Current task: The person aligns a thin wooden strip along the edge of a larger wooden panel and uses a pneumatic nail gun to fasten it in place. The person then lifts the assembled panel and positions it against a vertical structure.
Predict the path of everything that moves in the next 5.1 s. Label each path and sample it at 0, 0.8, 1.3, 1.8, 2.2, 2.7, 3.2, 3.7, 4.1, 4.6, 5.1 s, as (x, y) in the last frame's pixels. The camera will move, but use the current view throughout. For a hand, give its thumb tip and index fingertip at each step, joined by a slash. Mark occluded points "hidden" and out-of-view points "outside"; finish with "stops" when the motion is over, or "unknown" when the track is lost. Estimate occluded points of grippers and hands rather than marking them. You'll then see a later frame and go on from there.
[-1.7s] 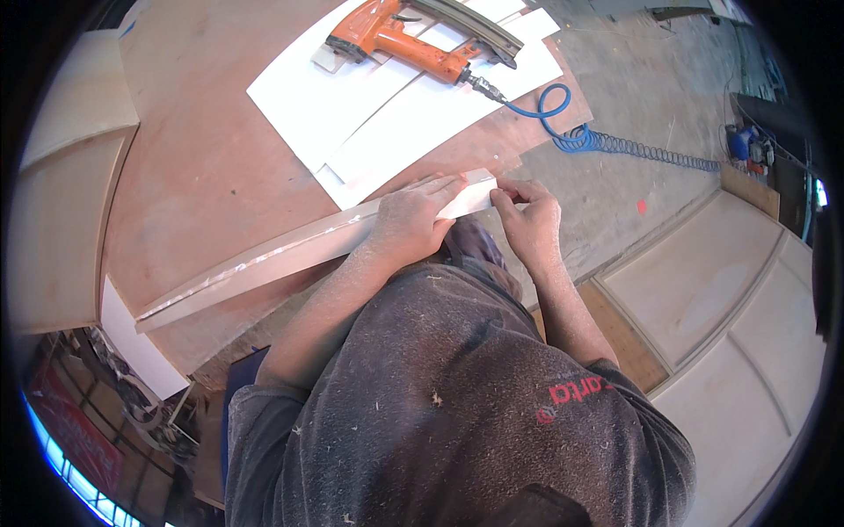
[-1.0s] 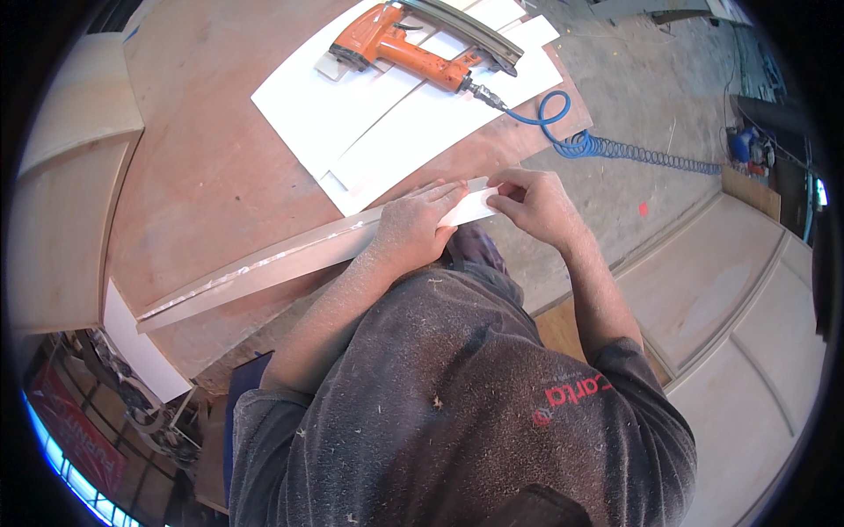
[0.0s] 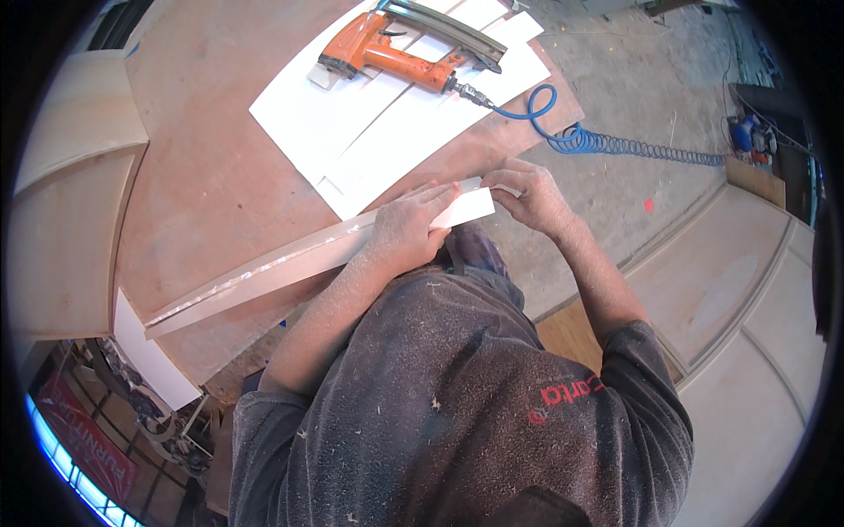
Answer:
orange pneumatic nail gun: (398, 50) (398, 50) (398, 50) (404, 32) (581, 209) (543, 243) (543, 242) (477, 80) (406, 60) (427, 65) (427, 65)
long glued wooden strip assembly: (326, 249) (325, 249) (325, 250) (323, 252) (321, 253) (322, 251) (322, 251) (316, 252) (315, 253) (310, 254) (303, 256)
left hand: (445, 226)/(456, 184) (445, 228)/(455, 186) (446, 234)/(459, 196) (445, 234)/(459, 197) (449, 226)/(462, 197) (447, 228)/(463, 197) (445, 225)/(461, 194) (447, 225)/(461, 199) (446, 229)/(461, 198) (414, 250)/(413, 203) (353, 257)/(350, 231)
right hand: (491, 195)/(488, 183) (498, 188)/(488, 176) (480, 107)/(476, 91) (422, 79)/(420, 10) (567, 238)/(565, 212) (548, 272)/(552, 258) (555, 269)/(553, 257) (508, 109)/(487, 54) (438, 79)/(405, 48) (485, 224)/(476, 195) (489, 225)/(479, 194)

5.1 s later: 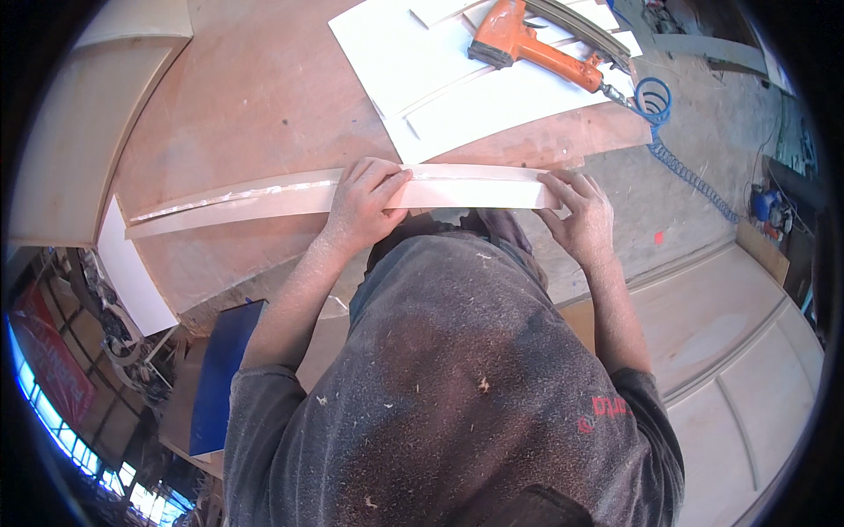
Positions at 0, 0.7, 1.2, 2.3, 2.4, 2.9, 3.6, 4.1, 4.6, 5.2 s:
orange pneumatic nail gun: (538, 42) (538, 42) (538, 42) (538, 42) (538, 42) (538, 42) (538, 42) (522, 37) (612, 213) (577, 226)
long glued wooden strip assembly: (346, 188) (339, 193) (322, 196) (325, 191) (338, 191) (357, 188) (360, 188) (371, 189) (361, 188) (359, 189)
left hand: (400, 203)/(406, 174) (404, 202)/(410, 174) (415, 201)/(418, 171) (407, 196)/(413, 169) (403, 199)/(412, 170) (452, 190)/(456, 172) (445, 190)/(454, 169) (444, 193)/(453, 172) (448, 194)/(455, 171) (451, 193)/(459, 169)
right hand: (545, 208)/(545, 175) (545, 202)/(548, 169) (556, 194)/(554, 161) (549, 202)/(552, 167) (546, 200)/(548, 167) (546, 199)/(546, 172) (551, 195)/(551, 157) (543, 60)/(547, 45) (601, 241)/(600, 216) (565, 260)/(574, 236)

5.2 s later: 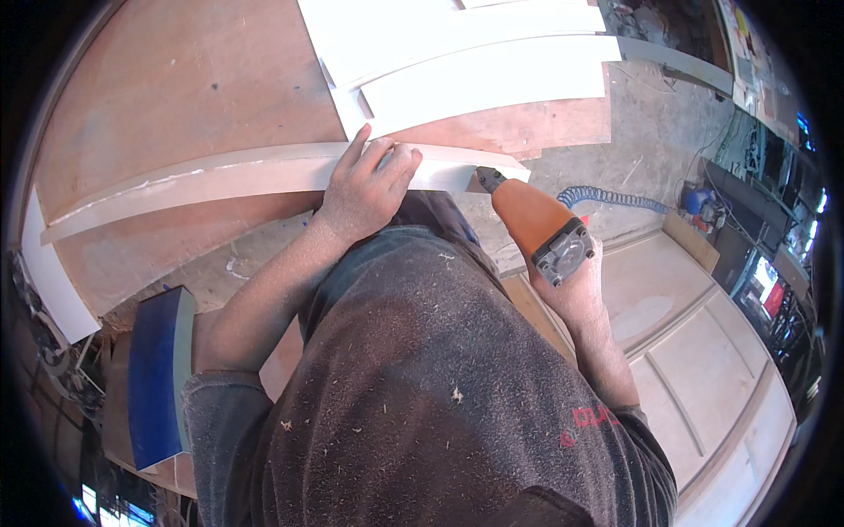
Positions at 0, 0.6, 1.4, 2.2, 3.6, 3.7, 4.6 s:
orange pneumatic nail gun: (537, 221) (534, 212) (523, 210) (569, 225) (531, 29) stops
long glued wooden strip assembly: (297, 169) (292, 169) (288, 169) (306, 167) (319, 168) (319, 167) (516, 274)
left hand: (400, 177)/(414, 152) (409, 170)/(415, 150) (408, 167)/(415, 146) (389, 177)/(408, 149) (384, 170)/(397, 152) (382, 167)/(395, 148) (514, 188)/(621, 133)
right hand: (520, 254)/(531, 231) (529, 248)/(534, 218) (522, 239)/(524, 220) (544, 234)/(554, 215) (516, 192)/(512, 167) (511, 176)/(508, 158) (629, 198)/(649, 149)

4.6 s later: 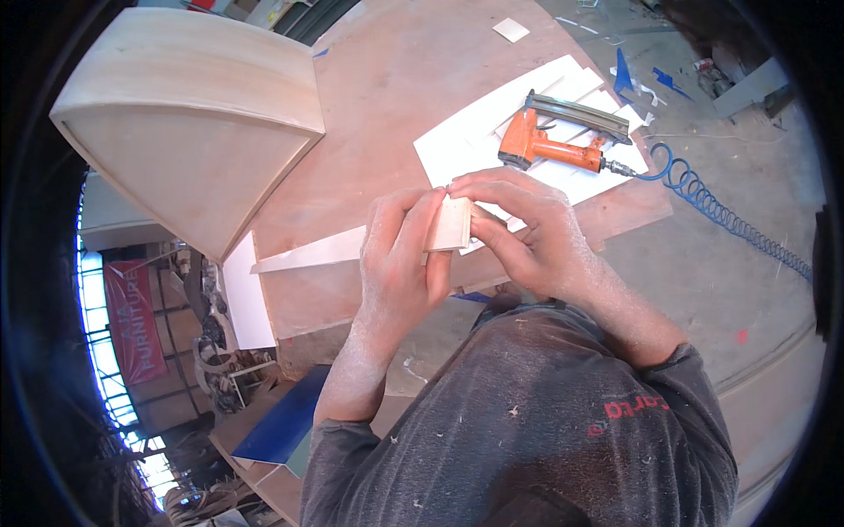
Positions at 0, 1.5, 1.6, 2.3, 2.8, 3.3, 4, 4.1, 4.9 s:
long glued wooden strip assembly: (376, 241) (433, 266) (432, 267) (426, 284) (421, 254) (436, 277) (435, 278) (437, 278) (450, 272)
left hand: (437, 237)/(439, 194) (400, 261)/(411, 267) (404, 262)/(415, 267) (450, 226)/(449, 239) (443, 238)/(440, 255) (454, 254)/(462, 263) (492, 282)/(475, 253) (496, 282)/(483, 254) (492, 280)/(482, 257)
right hand: (472, 220)/(460, 191) (632, 256)/(622, 245) (635, 257)/(625, 246) (610, 224)/(600, 215) (597, 190)/(600, 192) (558, 243)/(534, 212) (526, 269)/(520, 243) (523, 269)/(521, 245) (572, 153)/(567, 122)

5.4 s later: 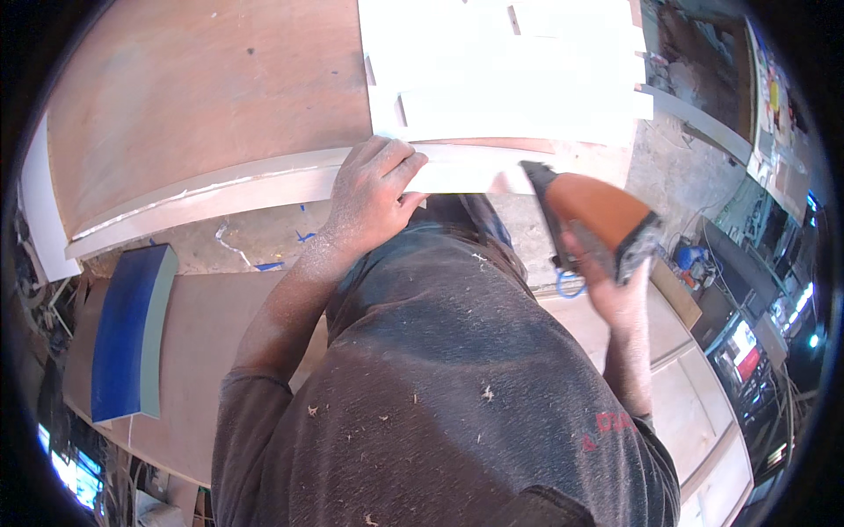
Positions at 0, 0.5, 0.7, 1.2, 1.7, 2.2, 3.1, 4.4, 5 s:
orange pneumatic nail gun: (593, 217) (532, 220) (533, 220) (521, 210) (524, 208) (520, 209) (480, 213) (457, 200) (453, 199)
long glued wooden strip assembly: (330, 175) (325, 176) (324, 176) (321, 176) (321, 176) (314, 177) (308, 179) (301, 179) (282, 181)
left hand: (423, 193)/(421, 160) (424, 192)/(425, 158) (425, 189)/(427, 158) (426, 189)/(428, 156) (426, 189)/(428, 155) (346, 192)/(342, 157) (346, 193)/(342, 163) (351, 193)/(347, 163) (273, 203)/(260, 166)
right hand: (567, 237)/(581, 207) (501, 236)/(519, 207) (501, 235)/(518, 208) (493, 228)/(510, 199) (501, 228)/(515, 202) (497, 226)/(512, 199) (462, 241)/(474, 206) (453, 246)/(463, 206) (448, 232)/(454, 197)

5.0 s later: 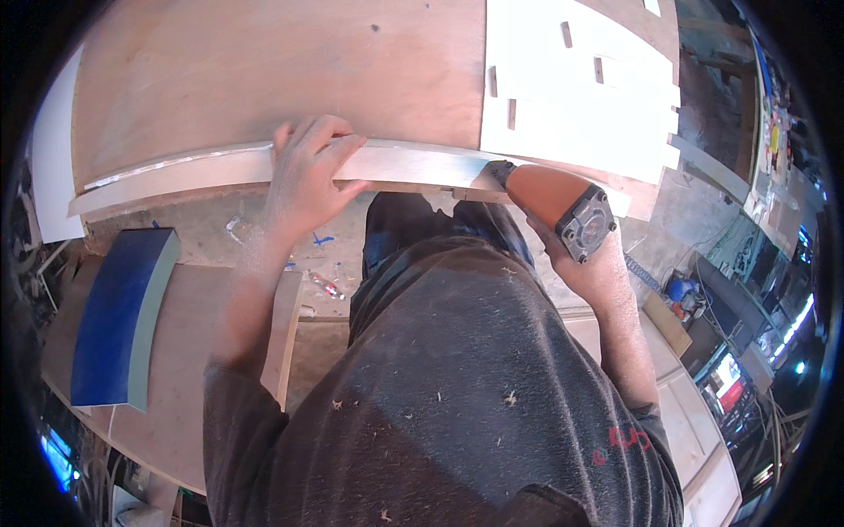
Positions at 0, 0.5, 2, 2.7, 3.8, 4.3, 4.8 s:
orange pneumatic nail gun: (557, 204) (578, 210) (558, 199) (542, 189) (542, 204) (504, 210) (482, 203)
long glued wooden strip assembly: (382, 161) (393, 162) (398, 163) (397, 160) (375, 162) (360, 163) (353, 164)
left hand: (363, 183)/(364, 140) (384, 179)/(390, 147) (424, 182)/(428, 153) (424, 179)/(429, 146) (349, 183)/(340, 148) (352, 188)/(343, 153) (353, 190)/(345, 153)
right hand: (543, 233)/(547, 204) (560, 236)/(569, 214) (543, 223)/(549, 197) (532, 216)/(532, 193) (515, 218)/(529, 195) (470, 228)/(490, 201) (456, 231)/(470, 205)

